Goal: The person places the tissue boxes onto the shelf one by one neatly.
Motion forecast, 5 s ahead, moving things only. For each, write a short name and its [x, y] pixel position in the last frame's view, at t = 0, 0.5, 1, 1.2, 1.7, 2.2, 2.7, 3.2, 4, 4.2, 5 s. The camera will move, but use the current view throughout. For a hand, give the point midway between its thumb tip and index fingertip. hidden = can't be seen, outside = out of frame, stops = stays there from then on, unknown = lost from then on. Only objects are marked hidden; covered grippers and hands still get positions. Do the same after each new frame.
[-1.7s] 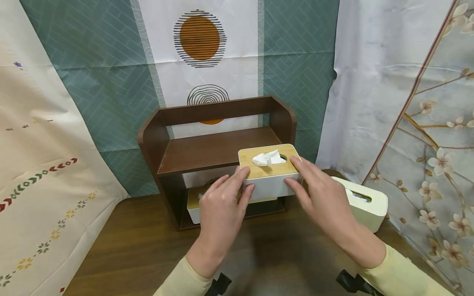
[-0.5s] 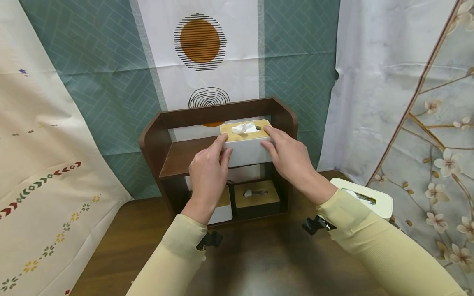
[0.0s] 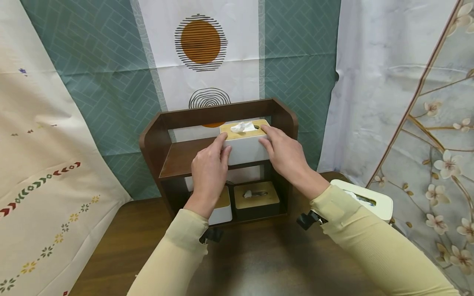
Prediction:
left hand: [227, 140] [227, 140] [226, 140] [228, 142] [241, 153] [257, 174] [273, 186] [288, 194] [314, 203] [318, 204] [334, 202]
right hand: [258, 133] [258, 132] [258, 134] [260, 138] [266, 161] [283, 184] [297, 197] [314, 205] [343, 212] [350, 213] [367, 215]

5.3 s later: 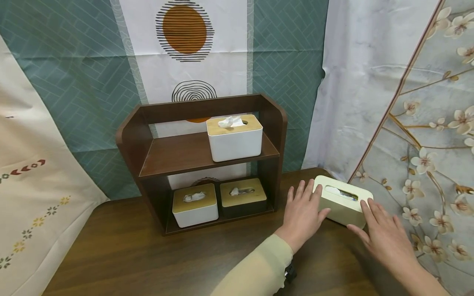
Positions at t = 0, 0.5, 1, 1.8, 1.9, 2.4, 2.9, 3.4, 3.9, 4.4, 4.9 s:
cream tissue box: [341, 201] [341, 201] [341, 201] [340, 201] [340, 202] [337, 204] [338, 205] [338, 205] [338, 207] [337, 207] [332, 206]
left hand: [324, 198] [326, 199] [328, 200] [326, 204] [326, 204] [324, 207] [320, 201] [319, 201] [318, 202] [316, 203] [310, 202]

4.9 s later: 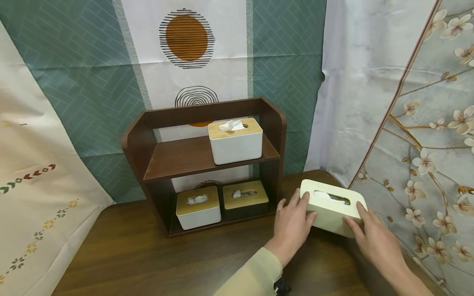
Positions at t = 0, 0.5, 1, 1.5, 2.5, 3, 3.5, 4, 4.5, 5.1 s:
cream tissue box: [333, 207] [327, 207] [317, 209] [301, 216] [259, 214] [237, 211] [213, 205] [190, 194] [172, 177] [173, 166]
left hand: [311, 203] [304, 204] [294, 208] [277, 217] [234, 221] [210, 220] [182, 217] [155, 206] [137, 189] [140, 173]
right hand: [351, 209] [348, 208] [338, 210] [322, 217] [280, 213] [259, 207] [237, 199] [215, 186] [197, 169] [191, 160]

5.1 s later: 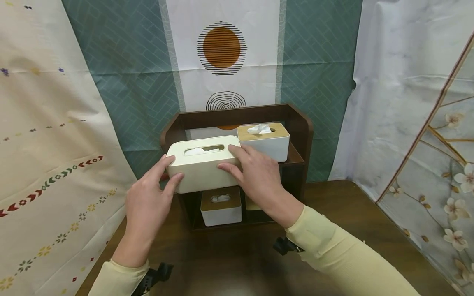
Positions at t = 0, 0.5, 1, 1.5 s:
cream tissue box: [204, 163] [207, 158] [208, 151] [209, 149]
left hand: [176, 167] [179, 160] [183, 154] [185, 151]
right hand: [221, 158] [224, 154] [229, 149] [229, 145]

